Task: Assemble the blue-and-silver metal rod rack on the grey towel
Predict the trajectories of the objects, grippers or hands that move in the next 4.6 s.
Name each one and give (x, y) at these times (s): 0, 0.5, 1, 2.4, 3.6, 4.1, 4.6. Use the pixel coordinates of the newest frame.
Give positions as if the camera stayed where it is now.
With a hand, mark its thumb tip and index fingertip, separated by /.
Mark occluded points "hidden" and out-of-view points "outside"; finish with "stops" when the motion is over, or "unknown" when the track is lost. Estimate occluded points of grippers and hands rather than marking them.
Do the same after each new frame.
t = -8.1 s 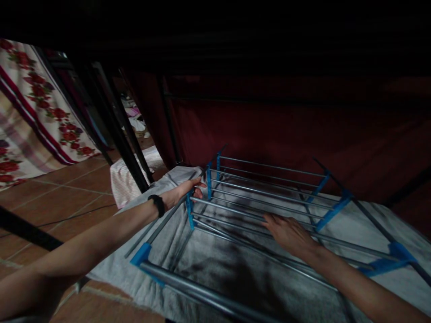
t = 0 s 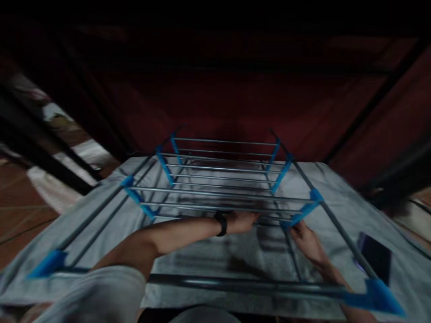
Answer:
blue-and-silver metal rod rack: (221, 202) (218, 203) (220, 203) (229, 202) (216, 192) (218, 192) (220, 191)
right hand: (288, 228)/(287, 225) (287, 227)/(286, 223) (285, 222)/(282, 216) (287, 242)/(290, 236) (282, 238)/(281, 230) (283, 237)/(279, 226) (282, 238)/(278, 224)

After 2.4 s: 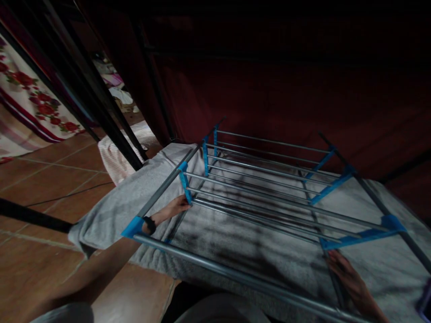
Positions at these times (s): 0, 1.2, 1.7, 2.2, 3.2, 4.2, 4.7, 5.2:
blue-and-silver metal rod rack: (259, 202) (251, 189) (254, 190) (257, 190) (257, 193) (253, 194) (244, 196) (244, 196)
right hand: (327, 261)/(328, 254) (322, 254)/(320, 246) (323, 254)/(319, 240) (321, 255)/(318, 239) (319, 256)/(314, 243) (317, 255)/(313, 238) (317, 254)/(315, 241) (318, 255)/(314, 242)

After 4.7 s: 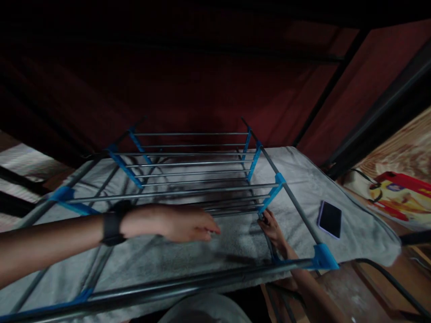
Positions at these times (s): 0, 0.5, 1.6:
left hand: (206, 237)/(218, 235) (148, 249)/(171, 228) unknown

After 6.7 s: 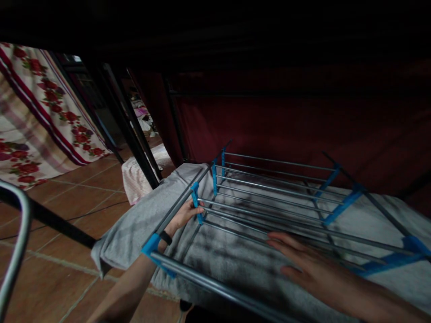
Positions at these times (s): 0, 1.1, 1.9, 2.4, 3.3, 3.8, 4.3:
left hand: (206, 209)/(203, 207) (207, 209)/(204, 207) (207, 210)/(203, 208) (208, 209)/(204, 209) (195, 202)/(195, 194) (204, 179)/(208, 191) (205, 179)/(206, 195)
right hand: (290, 270)/(273, 246) (242, 221)/(239, 221) (243, 222)/(240, 222) (243, 222)/(239, 222) (251, 233)/(235, 223) (245, 216)/(242, 216) (246, 213)/(243, 214)

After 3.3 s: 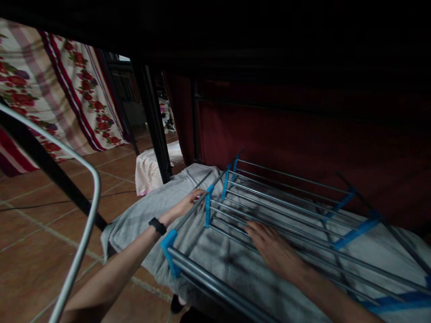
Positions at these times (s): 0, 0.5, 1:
left hand: (207, 202)/(207, 194) (219, 181)/(221, 193) (219, 181)/(219, 196)
right hand: (259, 241)/(244, 228) (254, 223)/(250, 223) (256, 220)/(252, 221)

